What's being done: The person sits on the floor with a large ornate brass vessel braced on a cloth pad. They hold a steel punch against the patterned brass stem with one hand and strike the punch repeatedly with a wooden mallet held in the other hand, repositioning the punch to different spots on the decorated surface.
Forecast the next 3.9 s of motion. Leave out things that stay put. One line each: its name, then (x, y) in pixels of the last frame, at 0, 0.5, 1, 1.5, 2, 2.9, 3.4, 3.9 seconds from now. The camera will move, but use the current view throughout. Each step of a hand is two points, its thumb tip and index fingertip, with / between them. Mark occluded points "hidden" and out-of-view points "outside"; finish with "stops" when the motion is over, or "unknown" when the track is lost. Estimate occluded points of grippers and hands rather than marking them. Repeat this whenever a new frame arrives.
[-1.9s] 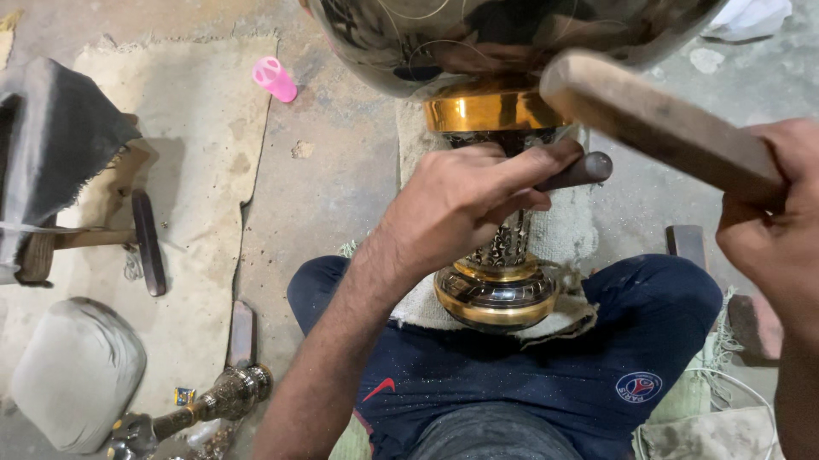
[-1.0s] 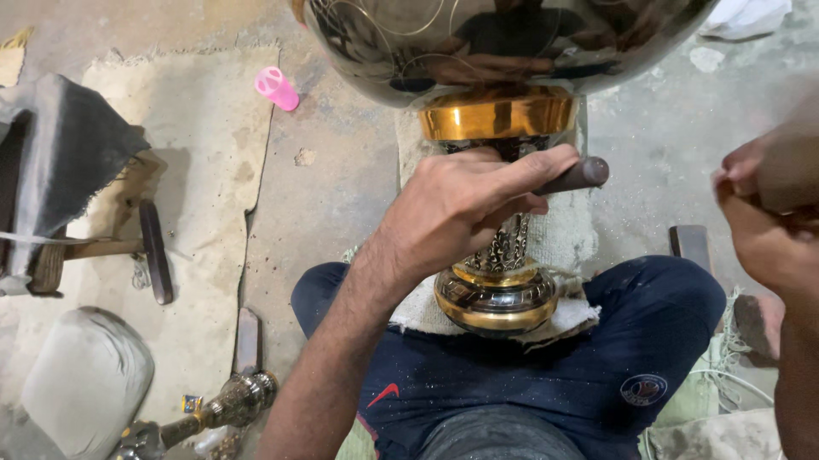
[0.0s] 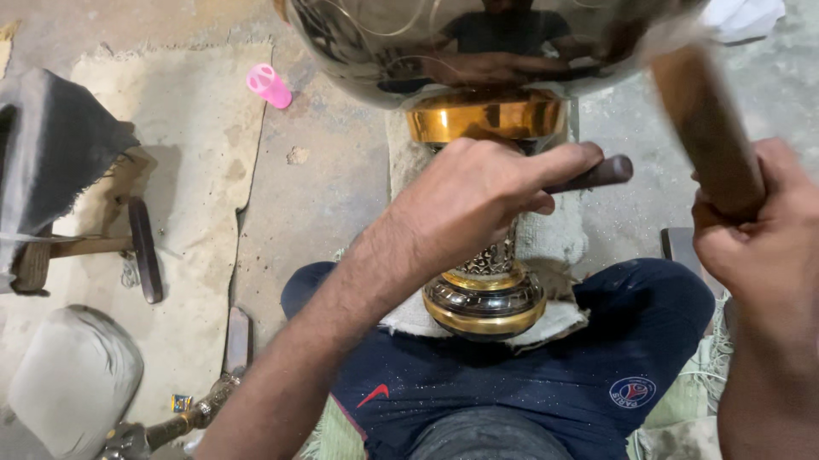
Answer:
steel punch: (586, 178) (575, 185) (585, 174) (582, 177) (582, 179) (565, 190) (371, 236) (398, 242)
wooden mallet stick: (710, 134) (755, 214) (764, 211) (673, 175) (756, 209) (752, 266) (803, 111) outside
large ornate brass vessel: (486, 109) (486, 109) (486, 109) (486, 109) (486, 109) (486, 109) (486, 109) (508, 83)
left hand: (554, 188)/(599, 156) (535, 193)/(584, 155) (551, 190)/(592, 154) (550, 186)/(588, 153) (543, 187)/(589, 154) (536, 206)/(581, 167) (402, 240)/(371, 218) (425, 235)/(403, 223)
right hand: (704, 198)/(722, 181) (680, 221)/(691, 205) (673, 219)/(703, 204) (682, 233)/(690, 178) (675, 228)/(686, 202) (634, 278)/(673, 270) (744, 112)/(753, 78) outside

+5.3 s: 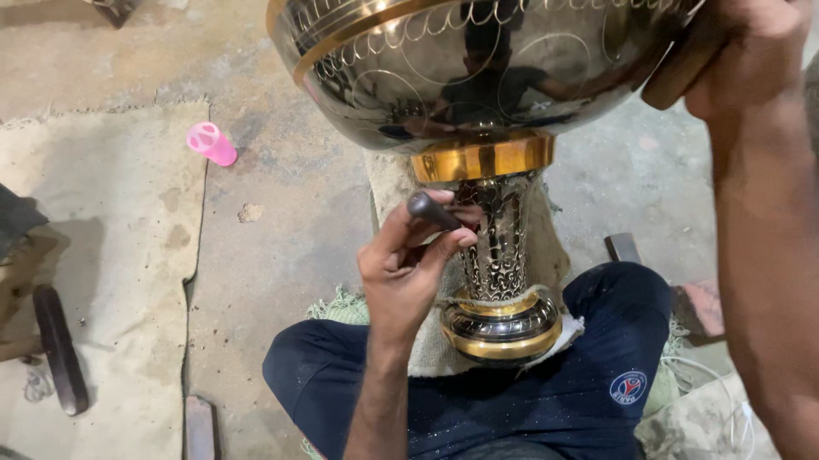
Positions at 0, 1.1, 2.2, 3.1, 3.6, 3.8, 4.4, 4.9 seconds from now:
steel punch: (438, 215) (455, 240) hidden hidden (425, 246) (422, 250) (436, 254) (448, 257)
wooden mallet stick: (685, 61) (556, 170) (479, 229) (482, 229) (537, 141) (536, 156) (445, 242) (521, 155)
left hand: (464, 234)/(448, 196) (479, 240)/(462, 218) (452, 247)/(443, 250) (445, 246)/(444, 241) (456, 244)/(444, 236) (459, 246)/(443, 234) (464, 259)/(444, 252) (468, 254)/(462, 231)
right hand: (687, 33)/(700, 1) (681, 186)/(658, 155) (623, 207)/(614, 181) (633, 206)/(628, 180) (661, 145)/(658, 123) (670, 141)/(659, 115) (591, 201)/(559, 176) (624, 171)/(626, 116)

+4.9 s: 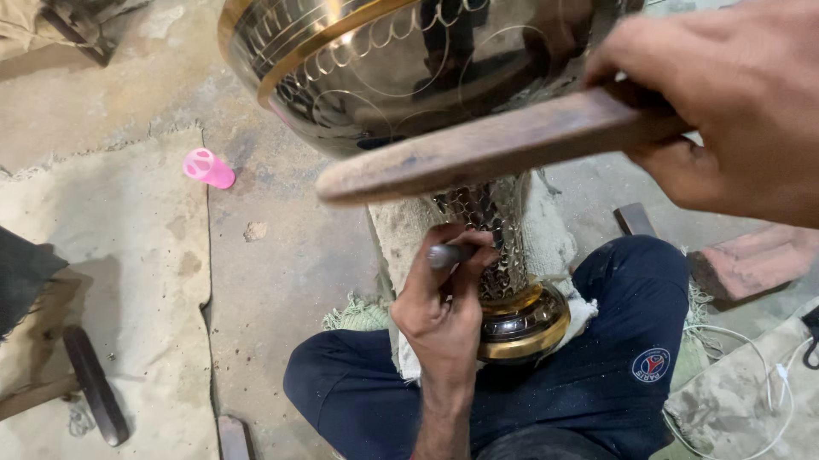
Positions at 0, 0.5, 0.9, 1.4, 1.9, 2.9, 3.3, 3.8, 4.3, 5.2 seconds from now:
steel punch: (452, 254) (440, 258) hidden hidden hidden hidden hidden (307, 306) (313, 299) (314, 290)
wooden mallet stick: (512, 143) (496, 168) (469, 229) (412, 272) (441, 260) (477, 228) (491, 214) outside hidden hidden
left hand: (471, 249)/(462, 227) (463, 255)/(456, 233) (448, 273)/(429, 248) (450, 260)/(440, 254) (453, 267)/(454, 258) (461, 249)/(457, 241) (459, 248)/(439, 229) (336, 306)/(303, 286) (345, 303)/(312, 280) (346, 297)/(314, 272)
right hand: (620, 145)/(614, 89) (640, 135)/(618, 119) (619, 198)/(578, 168) (615, 204)/(578, 167) (595, 196)/(566, 161) (580, 189)/(574, 169) (635, 202)/(637, 185) outside outside outside

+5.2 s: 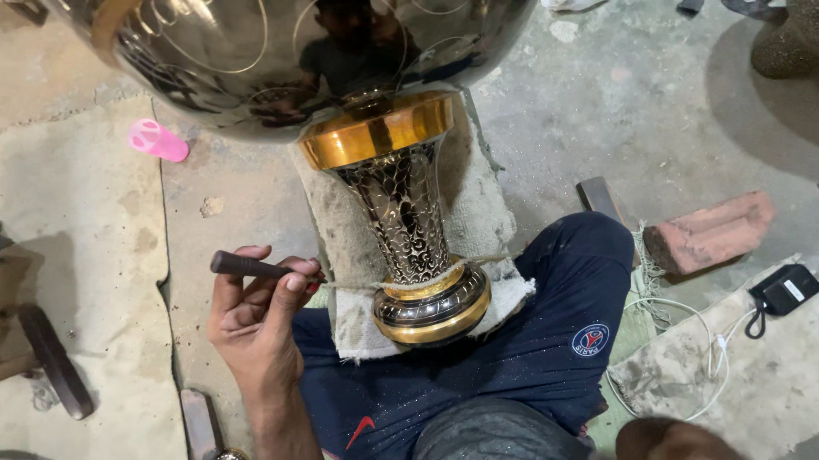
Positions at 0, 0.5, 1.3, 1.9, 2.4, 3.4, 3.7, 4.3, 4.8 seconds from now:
steel punch: (261, 268) (290, 241) (412, 200) hidden hidden (416, 190) (395, 207) (339, 191) (482, 173)
wooden mallet stick: hidden (667, 349) (634, 38) (461, 170) (455, 181) (456, 219) (486, 111) (472, 100) (659, 97)
left hand: (294, 274)/(261, 250) (330, 256)/(292, 218) (426, 204)/(410, 173) (401, 219)/(382, 198) (413, 224)/(408, 222) (435, 225)/(426, 194) (417, 209)/(410, 194) (374, 200)/(334, 173) (464, 202)/(486, 147)
right hand: (795, 458)/(782, 458) outside/(800, 384) (631, 131)/(648, 84) (595, 155)/(567, 130) (592, 160)/(571, 139) (585, 154)/(565, 128) (601, 83)/(583, 60) (586, 135)/(584, 89) (629, 198)/(642, 204)

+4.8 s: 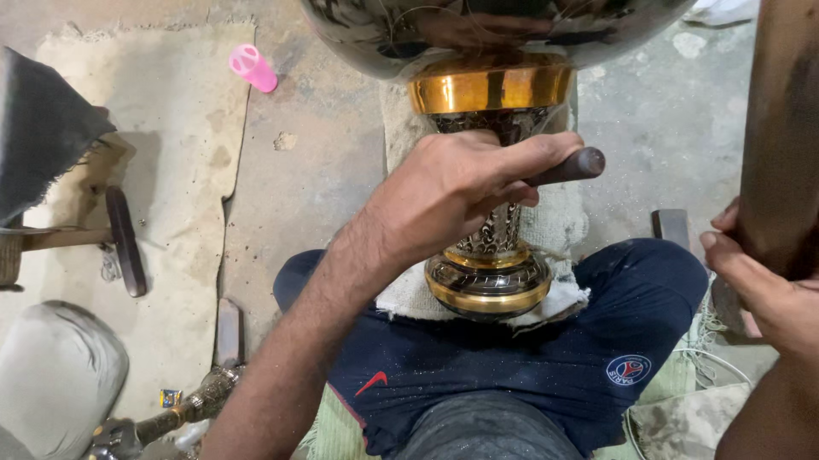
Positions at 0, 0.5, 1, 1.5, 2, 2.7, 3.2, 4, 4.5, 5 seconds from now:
steel punch: (564, 169) (578, 174) (569, 169) (571, 174) (568, 182) (561, 152) (563, 159) (561, 149) (567, 147) (575, 153)
wooden mallet stick: (783, 141) (775, 224) (741, 195) (783, 209) (700, 190) (732, 115) (727, 152) (766, 200) (779, 183) (711, 150)
left hand: (535, 195)/(579, 142) (535, 191)/(585, 144) (532, 196)/(566, 146) (514, 191)/(570, 144) (517, 184)/(572, 154) (516, 179)/(570, 116) (525, 173)/(575, 124) (528, 173)/(565, 115) (507, 173)/(564, 114) (531, 169)/(586, 122)
right hand: (709, 243)/(721, 253) (705, 246)/(722, 203) (716, 237)/(746, 182) (719, 243)/(749, 192) (714, 233)/(739, 192) (734, 193)/(749, 170) (734, 232)/(739, 227) (727, 224)/(728, 198) (704, 189)/(733, 127) (724, 181)/(741, 150)

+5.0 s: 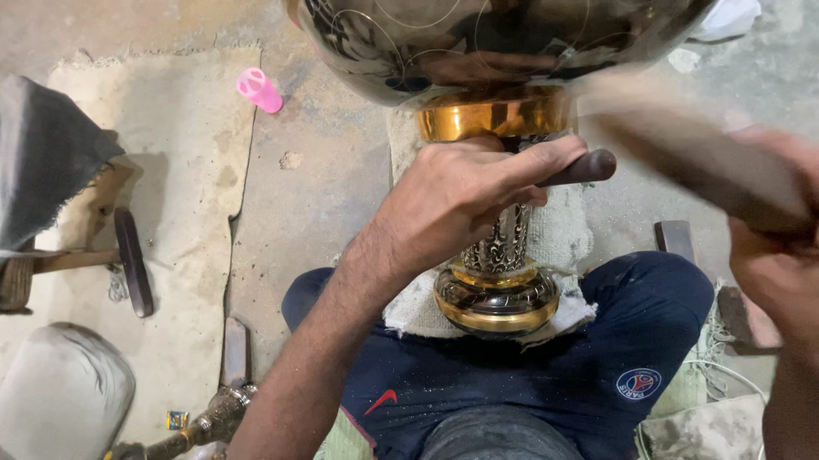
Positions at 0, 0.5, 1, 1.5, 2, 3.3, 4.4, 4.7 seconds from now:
steel punch: (577, 170) (584, 169) (592, 151) (590, 154) (592, 164) (595, 177) (532, 131) (528, 138)
wooden mallet stick: (710, 164) (701, 167) (750, 120) (780, 118) (708, 145) outside (801, 94) (656, 99)
left hand: (535, 185)/(587, 141) (545, 188)/(591, 144) (545, 173)/(593, 119) (560, 187)/(588, 127) (562, 185)/(598, 144) (546, 192)/(596, 145) (522, 160)/(523, 106) (518, 162)/(522, 108)
right hand: (725, 194)/(740, 163) (756, 254)/(749, 193) (785, 205)/(798, 170) (774, 202)/(777, 189) (765, 199)/(754, 152) (784, 248)/(802, 244) (781, 226)/(786, 190) (776, 192)/(775, 154)

